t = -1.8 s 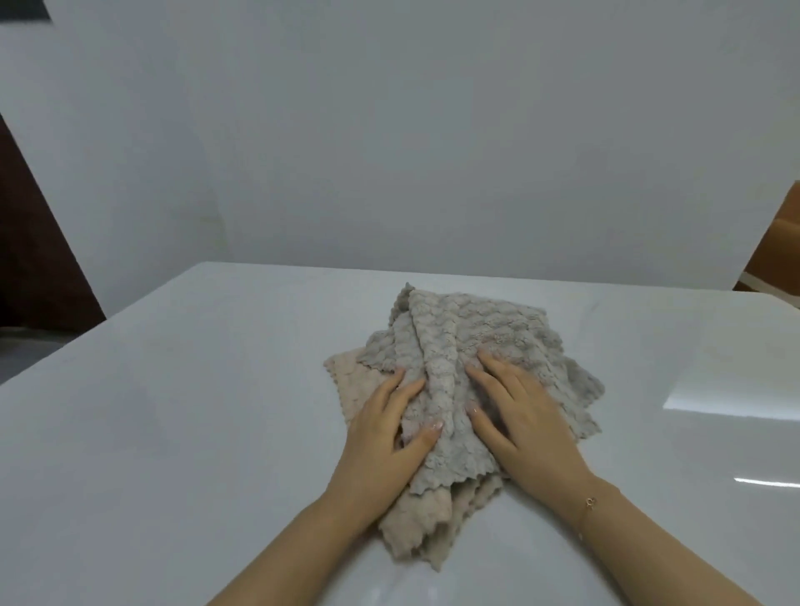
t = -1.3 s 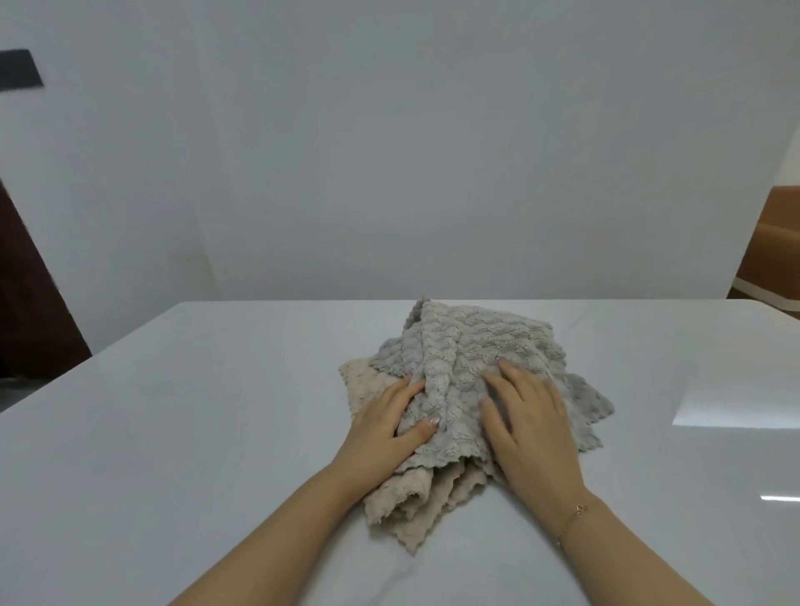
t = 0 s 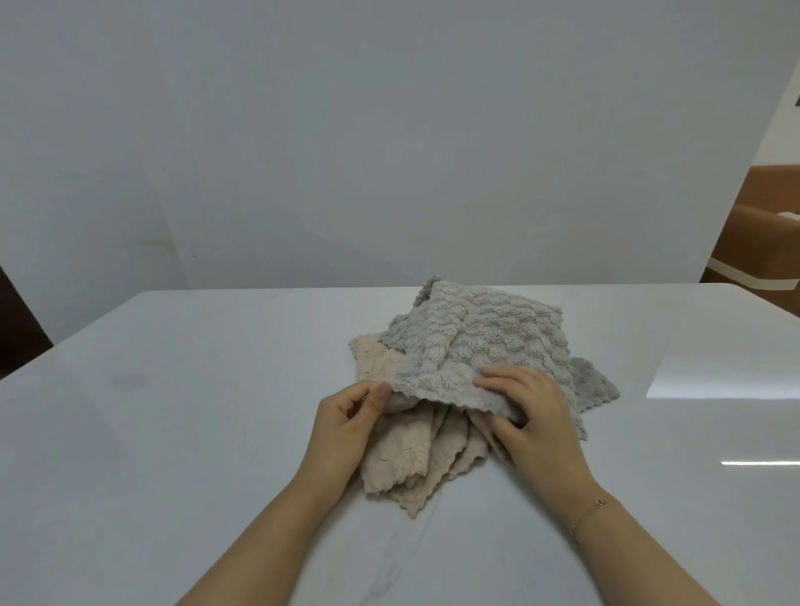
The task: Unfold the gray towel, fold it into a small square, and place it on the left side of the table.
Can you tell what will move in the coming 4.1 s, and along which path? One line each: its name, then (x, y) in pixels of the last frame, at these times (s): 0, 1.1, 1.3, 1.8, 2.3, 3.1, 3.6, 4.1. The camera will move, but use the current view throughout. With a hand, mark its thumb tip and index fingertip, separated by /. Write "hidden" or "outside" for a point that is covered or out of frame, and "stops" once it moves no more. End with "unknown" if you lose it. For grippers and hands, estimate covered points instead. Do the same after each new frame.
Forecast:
gray textured towel: (472, 350) (213, 432) (173, 433) (137, 412) (79, 409) (50, 250) outside outside
left hand: (388, 385)/(407, 393) (80, 412)/(118, 408) (45, 399)/(83, 401) (13, 396)/(28, 379) outside outside outside outside
right hand: (482, 408)/(472, 382) (301, 336)/(321, 377) (245, 325)/(250, 361) (212, 307)/(204, 329) (224, 299)/(215, 311) (248, 207)/(225, 191) (218, 404)/(196, 421) (223, 560)/(215, 586)

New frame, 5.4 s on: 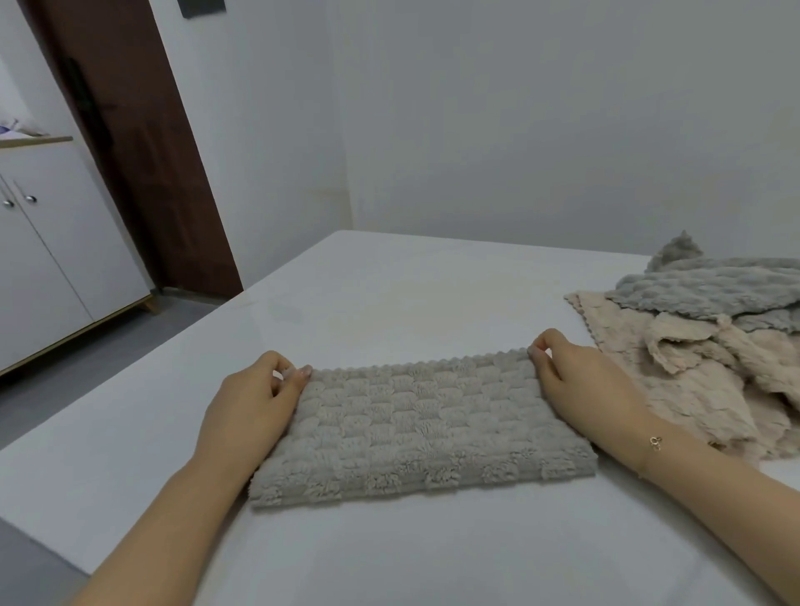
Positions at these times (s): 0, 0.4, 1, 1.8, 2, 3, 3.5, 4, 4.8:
gray textured towel: (420, 427) (419, 428) (448, 435) (448, 435) (448, 435) (458, 445) (467, 466) (442, 482) (473, 503)
left hand: (306, 360)/(297, 384) (308, 360)/(293, 379) (414, 409)/(406, 360) (352, 368)/(343, 345) (452, 392)/(436, 347) (571, 435)/(586, 426) (480, 433)/(498, 421) (491, 500)/(444, 493) (444, 491)/(416, 486)
right hand: (534, 345)/(536, 356) (518, 343)/(536, 361) (440, 417)/(446, 356) (512, 378)/(506, 355) (523, 373)/(508, 367) (560, 346)/(531, 334) (560, 414)/(528, 391) (521, 397)/(524, 364) (519, 399)/(525, 387)

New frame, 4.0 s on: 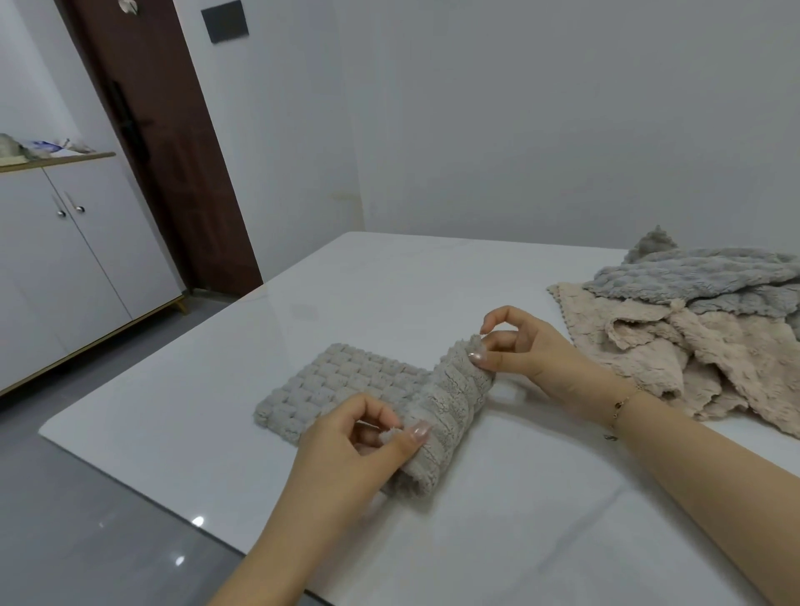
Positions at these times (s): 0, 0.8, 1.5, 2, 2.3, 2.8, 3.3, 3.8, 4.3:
gray textured towel: (381, 402) (398, 412) (358, 399) (347, 402) (361, 411) stops
left hand: (431, 429)/(402, 431) (403, 431)/(379, 424) (321, 368)/(310, 348) (307, 386)/(297, 368) (392, 343)/(396, 331) (411, 387)/(396, 345) (402, 380)/(390, 331) (396, 484)/(359, 439) (373, 485)/(385, 449)
right hand: (476, 363)/(483, 337) (469, 362)/(477, 353) (376, 323)/(372, 312) (362, 336)/(362, 327) (428, 333)/(412, 331) (432, 372)/(447, 391) (457, 348)/(454, 351) (410, 429)/(381, 390) (430, 424)/(394, 388)

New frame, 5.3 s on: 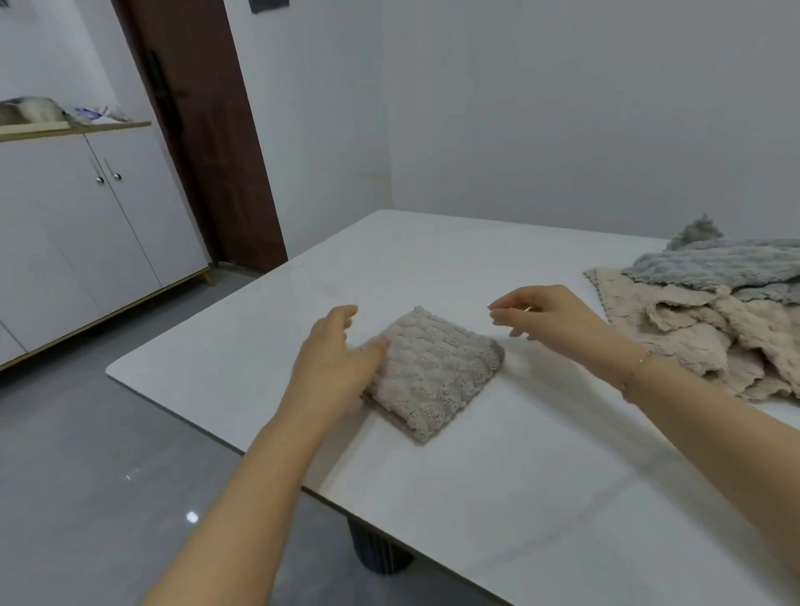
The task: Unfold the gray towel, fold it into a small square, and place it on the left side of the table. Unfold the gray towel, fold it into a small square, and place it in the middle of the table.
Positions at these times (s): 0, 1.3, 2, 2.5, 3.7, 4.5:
gray textured towel: (428, 370) (351, 262) (342, 266) (350, 266) (337, 268) (337, 268)
left hand: (386, 330)/(357, 304) (321, 258)/(310, 255) (311, 253)/(312, 252) (322, 237)/(321, 228) (529, 301)/(531, 255) (760, 263)/(746, 256)
right hand: (492, 311)/(487, 316) (365, 264)/(371, 259) (361, 264)/(387, 249) (388, 253)/(396, 238) (599, 295)/(596, 249) (798, 276)/(782, 244)

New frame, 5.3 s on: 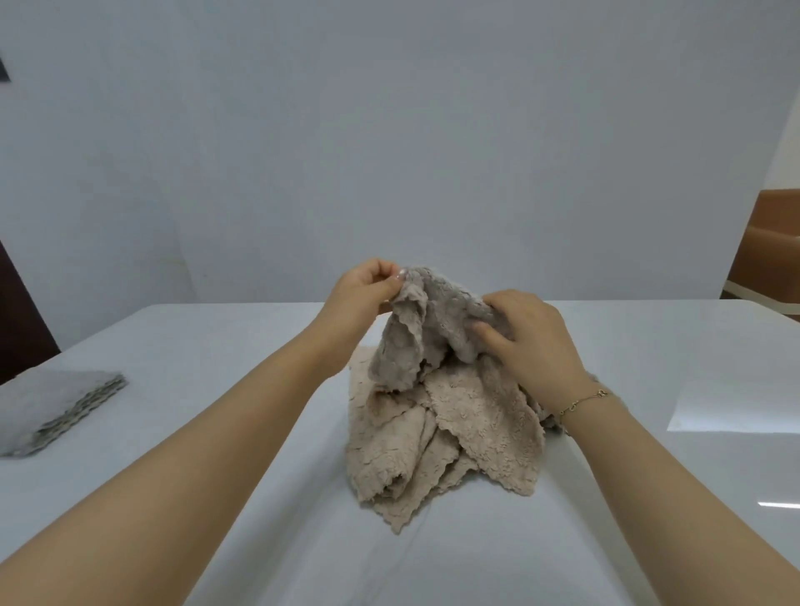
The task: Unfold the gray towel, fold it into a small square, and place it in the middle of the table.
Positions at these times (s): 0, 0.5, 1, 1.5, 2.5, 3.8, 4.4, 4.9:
gray textured towel: (435, 325) (339, 364) (257, 424) (262, 450) (294, 433) (243, 415) (237, 415) (190, 465)
left hand: (402, 276)/(407, 284) (231, 309)/(256, 308) (82, 366)/(108, 381) (95, 422)/(101, 416) (117, 437)/(116, 429) (135, 451)/(135, 453) (167, 475)/(175, 453) (11, 509)/(6, 545)
right hand: (475, 319)/(475, 308) (331, 347)/(330, 354) (185, 370)/(176, 382) (201, 378)/(213, 372) (231, 349)/(234, 361) (244, 512)/(234, 464) (297, 457)/(281, 438) (260, 456)/(300, 450)

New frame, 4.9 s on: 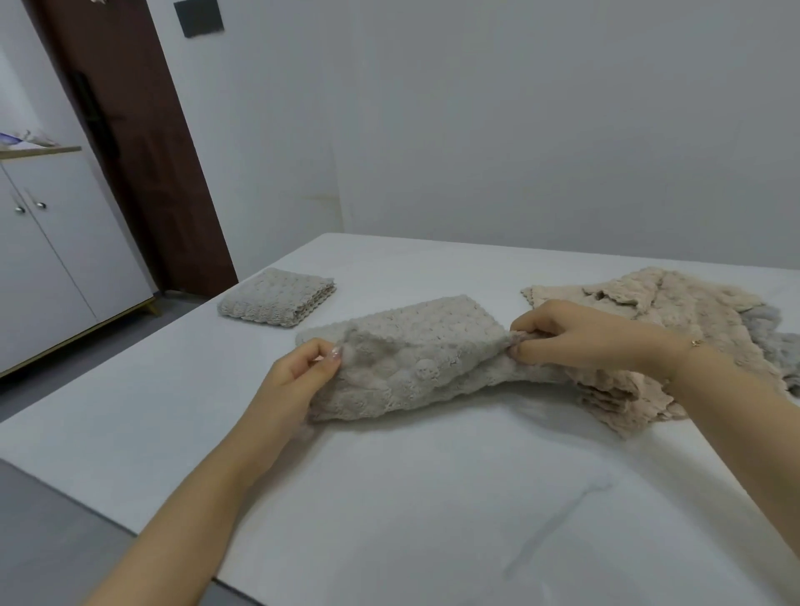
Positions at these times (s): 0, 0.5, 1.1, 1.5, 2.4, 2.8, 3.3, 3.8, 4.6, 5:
gray textured towel: (412, 356) (400, 415) (393, 401) (392, 400) (384, 402) (384, 402) (366, 418) (363, 435) (367, 456) (376, 455)
left hand: (338, 351)/(339, 374) (263, 386)/(273, 399) (272, 370)/(273, 390) (271, 367)/(272, 386) (365, 395)/(359, 354) (333, 387)/(329, 352) (284, 374)/(294, 381) (281, 444)/(270, 424) (325, 577)/(335, 551) (308, 558)/(323, 551)
right hand: (508, 352)/(545, 353) (511, 397)/(515, 393) (485, 348)/(480, 332) (484, 334)/(475, 323) (404, 388)/(406, 345) (438, 384)/(450, 343) (442, 384)/(440, 366) (426, 397)/(415, 386) (447, 597)/(421, 517) (455, 561)/(432, 516)

